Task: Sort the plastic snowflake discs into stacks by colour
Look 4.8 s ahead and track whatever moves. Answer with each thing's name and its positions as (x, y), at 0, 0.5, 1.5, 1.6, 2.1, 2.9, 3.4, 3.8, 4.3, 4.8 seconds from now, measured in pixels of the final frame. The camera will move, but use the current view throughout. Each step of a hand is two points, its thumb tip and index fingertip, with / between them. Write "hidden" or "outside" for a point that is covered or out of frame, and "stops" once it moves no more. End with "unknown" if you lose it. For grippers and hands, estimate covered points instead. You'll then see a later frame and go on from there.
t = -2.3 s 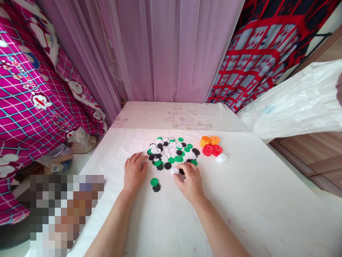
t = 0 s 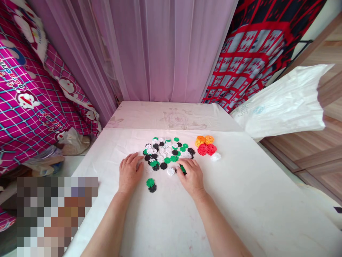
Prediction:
white snowflake disc: hidden hidden hidden hidden hidden (191, 156) (171, 168) (171, 169) hidden hidden
right hand: (179, 166)/(175, 163) (188, 163)/(185, 163) (175, 172)/(175, 163) (175, 172)/(174, 164) (182, 166)/(181, 160) (190, 157)/(191, 154) (175, 172)/(174, 165) (173, 172)/(172, 164) (185, 154)/(184, 152) (183, 154)/(184, 151)

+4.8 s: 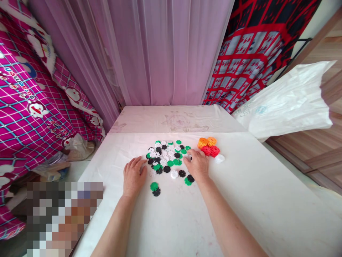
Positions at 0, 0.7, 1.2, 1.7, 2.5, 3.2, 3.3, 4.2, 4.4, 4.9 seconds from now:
white snowflake disc: (187, 157) (181, 167) (174, 171) hidden hidden hidden hidden hidden hidden hidden
right hand: (186, 157)/(187, 154) (182, 168)/(185, 160) (176, 175)/(176, 165) (190, 156)/(188, 150) (190, 164)/(188, 159) (193, 166)/(192, 161) (189, 167)/(188, 161) (178, 164)/(173, 162) (173, 160)/(170, 159) (177, 161)/(174, 158)

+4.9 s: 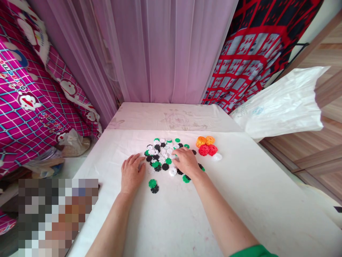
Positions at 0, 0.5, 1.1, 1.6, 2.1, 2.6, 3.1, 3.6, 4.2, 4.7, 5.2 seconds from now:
white snowflake disc: (173, 156) (177, 162) (172, 170) hidden hidden hidden hidden hidden hidden hidden hidden
white snowflake disc: hidden hidden hidden hidden hidden hidden (183, 162) (180, 165) (174, 166) (173, 169) hidden
right hand: (175, 159)/(172, 156) (179, 165)/(177, 160) (177, 172)/(173, 167) (187, 162)/(185, 158) (185, 163)/(182, 162) (183, 165)/(183, 163) (183, 165)/(181, 158) (180, 167)/(179, 160) (175, 172)/(174, 158) (175, 173)/(173, 159) (166, 161)/(161, 158)

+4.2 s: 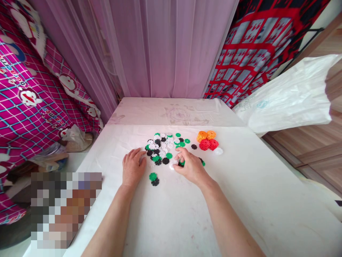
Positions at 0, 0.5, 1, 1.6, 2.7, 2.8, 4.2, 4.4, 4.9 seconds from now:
white snowflake disc: hidden hidden hidden (166, 150) (175, 160) (174, 162) hidden hidden hidden
left hand: (143, 158)/(146, 153) (143, 158)/(146, 152) (143, 158)/(146, 153) (143, 158)/(146, 153) (143, 158)/(146, 153) (143, 158)/(146, 153) (142, 157)/(145, 153) (142, 157)/(145, 154) (150, 165)/(150, 158)
right hand: (176, 166)/(174, 152) (175, 167)/(173, 153) (167, 155)/(162, 153) (173, 153)/(166, 150) (175, 163)/(173, 158) (174, 165)/(171, 160) (173, 166)/(173, 163) (180, 159)/(178, 161) (184, 168)/(183, 171)

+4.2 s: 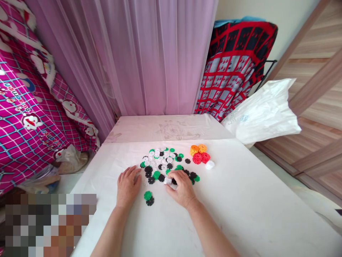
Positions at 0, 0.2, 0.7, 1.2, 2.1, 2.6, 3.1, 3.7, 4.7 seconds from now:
white snowflake disc: hidden hidden hidden hidden hidden hidden (164, 167) (173, 176) (168, 179)
left hand: (138, 175)/(141, 170) (138, 175)/(141, 171) (146, 183)/(146, 175) (145, 179)/(144, 174) (136, 180)/(137, 173) (132, 175)/(128, 167) stops
right hand: (169, 182)/(169, 180) (175, 175)/(173, 177) (179, 184)/(179, 187) (179, 183)/(179, 186) (179, 186)/(177, 186) (170, 168)/(166, 167) (165, 170)/(161, 169) (173, 179)/(171, 174) (169, 182)/(165, 172)

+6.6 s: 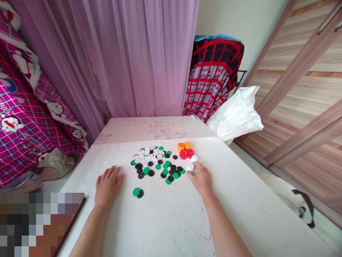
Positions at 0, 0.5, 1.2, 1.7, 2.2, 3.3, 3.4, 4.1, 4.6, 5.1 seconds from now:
stack of white snowflake discs: (190, 168) (189, 166) (189, 162) stops
left hand: (121, 175)/(119, 168) (121, 174)/(119, 168) (121, 175)/(118, 168) (121, 175)/(119, 168) (121, 175)/(119, 168) (127, 174)/(125, 167) (128, 173)/(127, 166) (145, 160)/(143, 153) (136, 157)/(140, 155) (121, 165)/(125, 163)
right hand: (191, 171)/(193, 165) (193, 173)/(189, 172) (190, 168)/(187, 167) (190, 169)/(187, 169) (163, 171)/(165, 162) (141, 158)/(139, 154) (143, 161)/(141, 156) (176, 160)/(172, 160) (172, 166)/(170, 164) (168, 174)/(165, 169)

